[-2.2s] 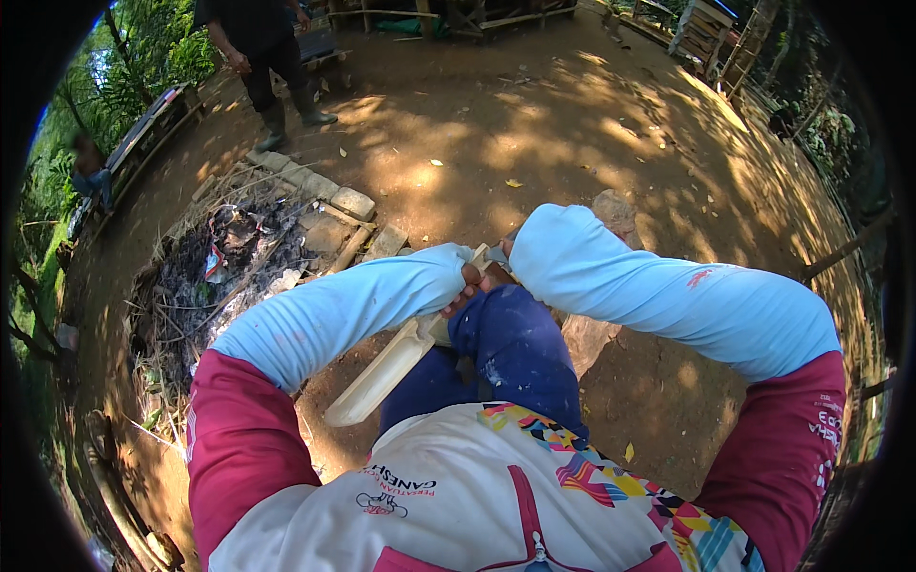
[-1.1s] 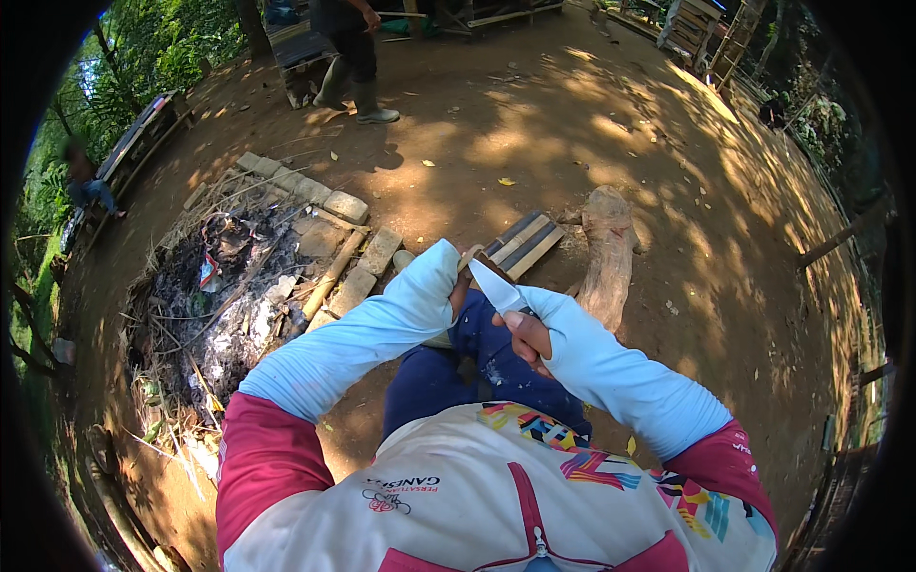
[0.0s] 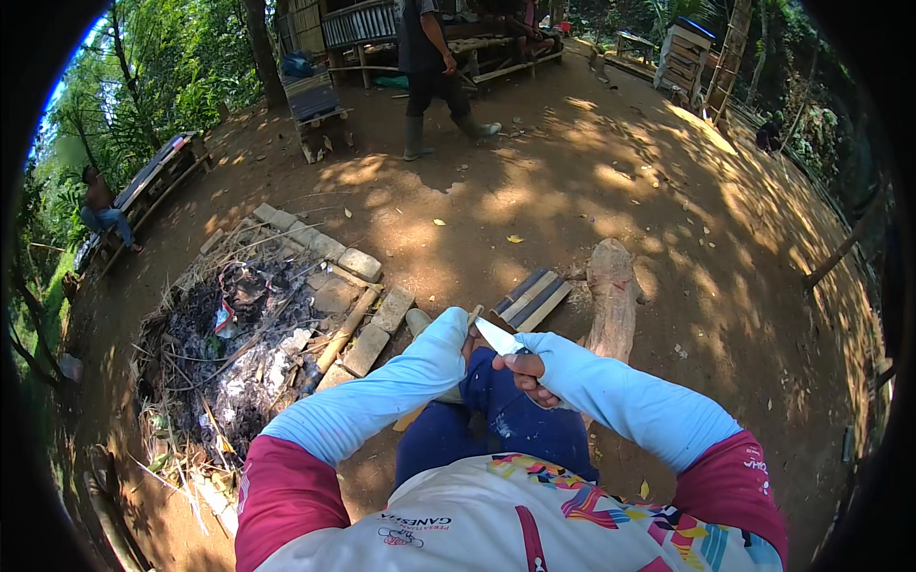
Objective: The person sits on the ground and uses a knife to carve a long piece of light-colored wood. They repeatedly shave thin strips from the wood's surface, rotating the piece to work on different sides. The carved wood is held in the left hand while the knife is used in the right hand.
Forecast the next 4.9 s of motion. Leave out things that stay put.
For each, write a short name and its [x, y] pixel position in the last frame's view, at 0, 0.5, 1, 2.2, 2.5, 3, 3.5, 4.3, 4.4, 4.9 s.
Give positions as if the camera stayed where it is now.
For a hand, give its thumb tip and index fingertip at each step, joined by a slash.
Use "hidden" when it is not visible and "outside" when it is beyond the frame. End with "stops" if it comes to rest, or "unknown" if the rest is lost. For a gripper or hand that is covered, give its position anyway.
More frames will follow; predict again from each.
carved light bamboo spatula: [468, 323] [477, 329] [439, 413] [482, 331] [486, 314] [431, 403] [472, 327] [464, 364] stops
small black-handled knife: [514, 349] [521, 370] [510, 329] [532, 373] [534, 339] [500, 322] [524, 367] [567, 364] [562, 367] [573, 337]
left hand: [465, 332]/[462, 334] [470, 339]/[474, 331] [486, 354]/[488, 365] [480, 335]/[485, 332] [482, 323]/[485, 322] [490, 350]/[486, 354] [478, 334]/[483, 328] [464, 293]/[483, 313] [465, 298]/[484, 316] [479, 303]/[496, 321]
right hand: [502, 365]/[499, 370] [509, 385]/[500, 385] [530, 337]/[532, 324] [517, 394]/[500, 389] [540, 356]/[531, 347] [530, 328]/[534, 322] [514, 378]/[485, 386] [570, 367]/[540, 359] [570, 366]/[539, 359] [567, 359]/[569, 323]

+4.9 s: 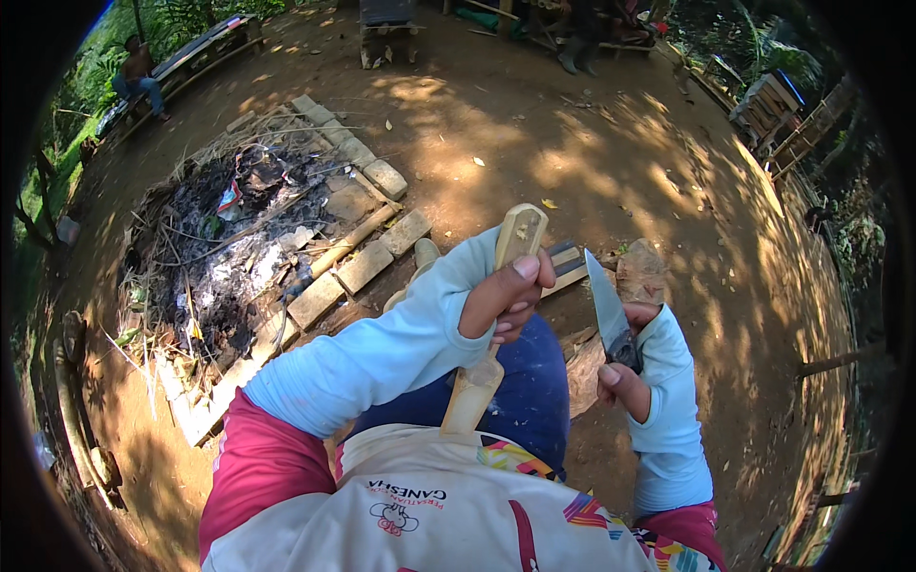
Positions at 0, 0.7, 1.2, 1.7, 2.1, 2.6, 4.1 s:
carved light bamboo spatula: [494, 326] [522, 273] [503, 294] [481, 286] [425, 354] [390, 300] hidden
small black-handled knife: [617, 332] [591, 343] [568, 380] [539, 330] [532, 285] hidden hidden
left hand: [537, 255]/[545, 283] [541, 284]/[544, 294] [504, 306]/[517, 306] [483, 288]/[485, 286] [498, 283]/[496, 292] [485, 294]/[483, 299] [469, 259]/[464, 250]
right hand: [606, 355]/[614, 315] [597, 361]/[579, 337] [587, 376]/[537, 376] [540, 347]/[537, 342] [559, 334]/[562, 324] [556, 319]/[556, 306] [512, 297]/[511, 283]

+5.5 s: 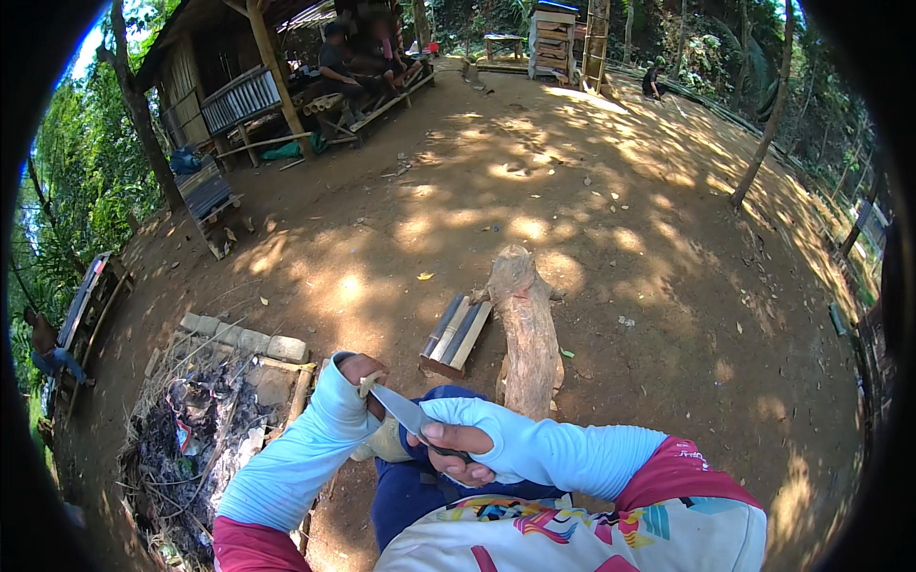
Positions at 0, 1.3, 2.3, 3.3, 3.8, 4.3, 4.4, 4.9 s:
carved light bamboo spatula: [366, 388] [343, 460] [338, 409] [371, 421] [382, 403] [396, 391] [388, 396] [358, 427]
small black-handled knife: [417, 422] [387, 390] [442, 357] [453, 404] [453, 400] [436, 389] [435, 403] [411, 472]
left hand: [383, 381]/[383, 378] [385, 410]/[384, 415] [335, 346]/[344, 342] [379, 402]/[400, 398] [395, 405]/[412, 406] [397, 401]/[400, 400] [390, 407]/[393, 405] [383, 426]/[384, 420]
right hand: [422, 432]/[415, 448] [417, 398]/[421, 392] [440, 365]/[439, 365] [466, 412]/[449, 403] [477, 411]/[442, 393] [474, 410]/[454, 397] [458, 425]/[445, 417] [422, 472]/[386, 475]

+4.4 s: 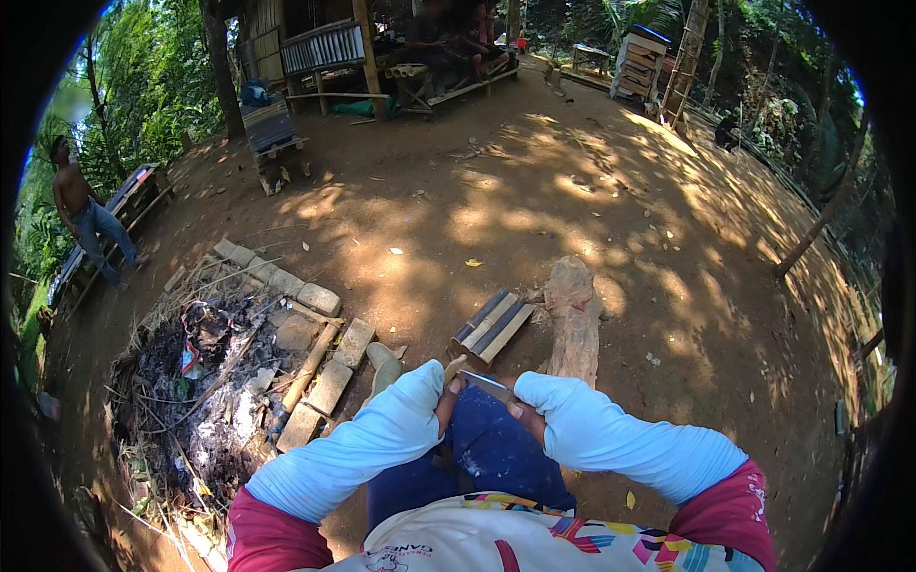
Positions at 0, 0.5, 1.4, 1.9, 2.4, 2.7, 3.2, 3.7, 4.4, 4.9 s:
carved light bamboo spatula: [449, 373] [413, 398] [430, 362] [356, 428] [415, 380] [409, 395] [424, 365] [371, 446] [418, 379] [465, 355]
small black-handled knife: [501, 392] [463, 455] [472, 378] [466, 392] [459, 408] [451, 471] [469, 388] [470, 402] [472, 426] [508, 391]
left hand: [449, 385]/[450, 383] [438, 402]/[443, 397] [437, 377]/[437, 374] [438, 379]/[444, 384] [432, 386]/[438, 388] [416, 417]/[427, 393] [431, 379]/[428, 379] [443, 382]/[445, 383] [437, 384]/[436, 379] [460, 364]/[464, 364]
right hand: [518, 418]/[506, 407] [475, 457]/[436, 453] [493, 401]/[491, 397] [488, 397]/[482, 387] [463, 414]/[449, 416] [467, 464]/[434, 484] [483, 406]/[479, 410] [480, 402]/[473, 392] [478, 434]/[448, 442] [506, 411]/[499, 407]

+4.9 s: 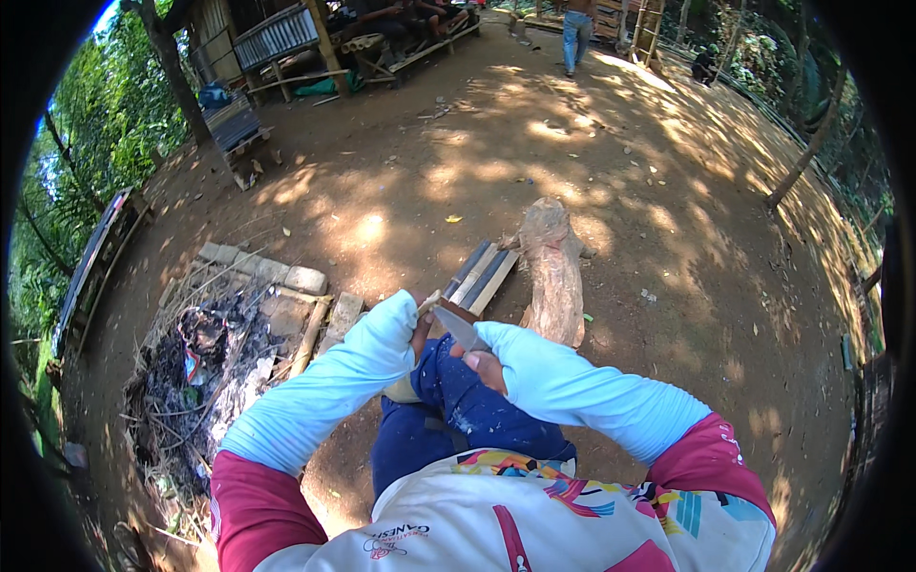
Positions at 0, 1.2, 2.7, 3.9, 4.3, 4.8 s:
carved light bamboo spatula: [425, 307] [427, 370] [414, 373] [411, 370] [417, 355] [405, 376]
small black-handled knife: [471, 339] [505, 273] [487, 336] [463, 333] [463, 332] [445, 322]
left hand: [421, 317]/[426, 316] [439, 311]/[460, 309] [402, 310]/[439, 315] [434, 333]/[442, 322] [435, 330]/[445, 327] [421, 313]/[430, 324]
right hand: [471, 359]/[465, 357] [464, 302]/[469, 283] [492, 356]/[484, 336] [461, 351]/[462, 317] [471, 349]/[465, 323] [454, 341]/[464, 331]

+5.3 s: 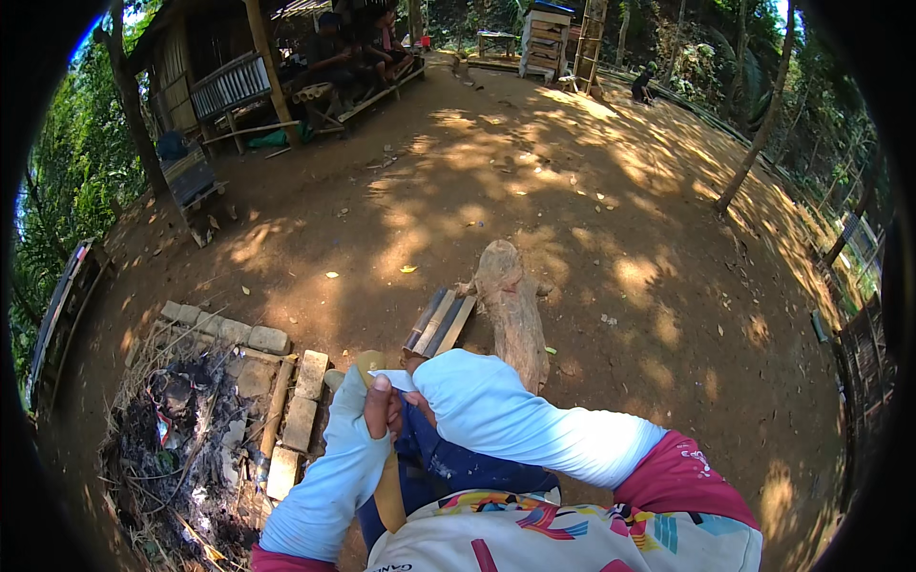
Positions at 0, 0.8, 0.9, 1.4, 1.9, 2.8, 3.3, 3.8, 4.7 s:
carved light bamboo spatula: [382, 440] [384, 441] [383, 442] [377, 405] [375, 393] [381, 440] [386, 391] [386, 425] [334, 349]
small black-handled knife: [404, 382] [422, 402] [421, 402] [418, 402] [413, 395] [425, 380] [415, 364] [428, 353] [469, 388]
left hand: [379, 371]/[391, 390] [403, 403]/[399, 383] [403, 404]/[400, 386] [397, 404]/[395, 394] [395, 397]/[386, 387] [405, 396]/[399, 398] [400, 404]/[401, 376] [397, 394]/[402, 382] [375, 388]/[379, 364]
right hand: [417, 398]/[435, 398] [430, 416]/[429, 399] [429, 416]/[427, 399] [425, 417]/[422, 400] [426, 411]/[435, 404] [428, 403]/[432, 387] [401, 386]/[405, 371] [414, 379]/[413, 371] [453, 364]/[449, 372]

